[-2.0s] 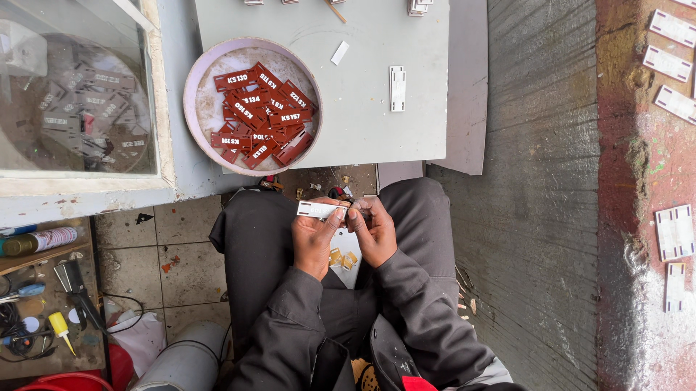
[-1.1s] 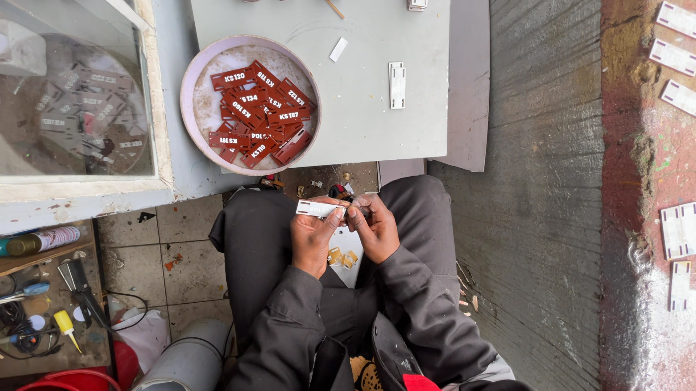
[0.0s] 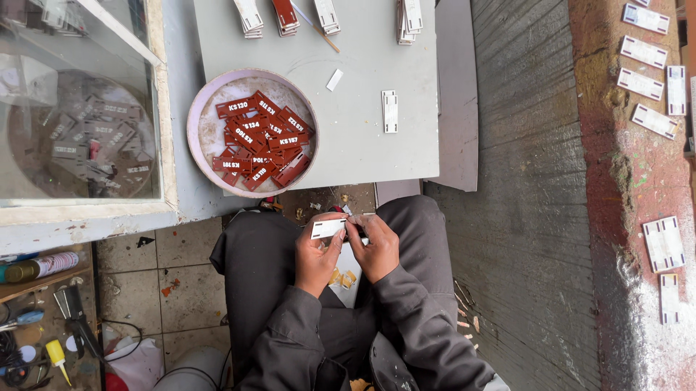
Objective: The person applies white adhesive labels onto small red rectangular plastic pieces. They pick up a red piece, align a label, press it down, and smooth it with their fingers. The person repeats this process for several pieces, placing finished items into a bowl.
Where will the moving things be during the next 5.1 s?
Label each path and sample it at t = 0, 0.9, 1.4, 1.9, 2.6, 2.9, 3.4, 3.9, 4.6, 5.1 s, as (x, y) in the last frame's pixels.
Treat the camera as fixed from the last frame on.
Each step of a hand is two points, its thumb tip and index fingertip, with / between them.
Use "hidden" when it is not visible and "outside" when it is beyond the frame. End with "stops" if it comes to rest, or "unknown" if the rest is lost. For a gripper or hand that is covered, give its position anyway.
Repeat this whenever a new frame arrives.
red plastic tag with white covering: (328, 228) (313, 219) (307, 219) (312, 220) (319, 223) (316, 221) (319, 220) (317, 219) (318, 218) (312, 217)
small metal blade: (358, 226) (363, 202) (362, 201) (353, 203) (357, 208) (355, 209) (355, 209) (354, 210) (355, 212) (373, 193)
white adhesive film: hidden hidden hidden hidden (322, 221) (318, 219) (322, 218) (320, 218) (320, 218) (333, 185)
left hand: (344, 232)/(341, 220) (335, 219)/(325, 203) (329, 219)/(318, 203) (333, 221)/(322, 205) stops
right hand: (349, 226)/(352, 222) (346, 200)/(349, 195) (341, 204)/(344, 198) (333, 206)/(337, 199) (338, 214)/(340, 213) (333, 215)/(339, 208) (337, 212)/(340, 217) (335, 215)/(335, 216) (335, 218)/(336, 218) (346, 191)/(351, 191)

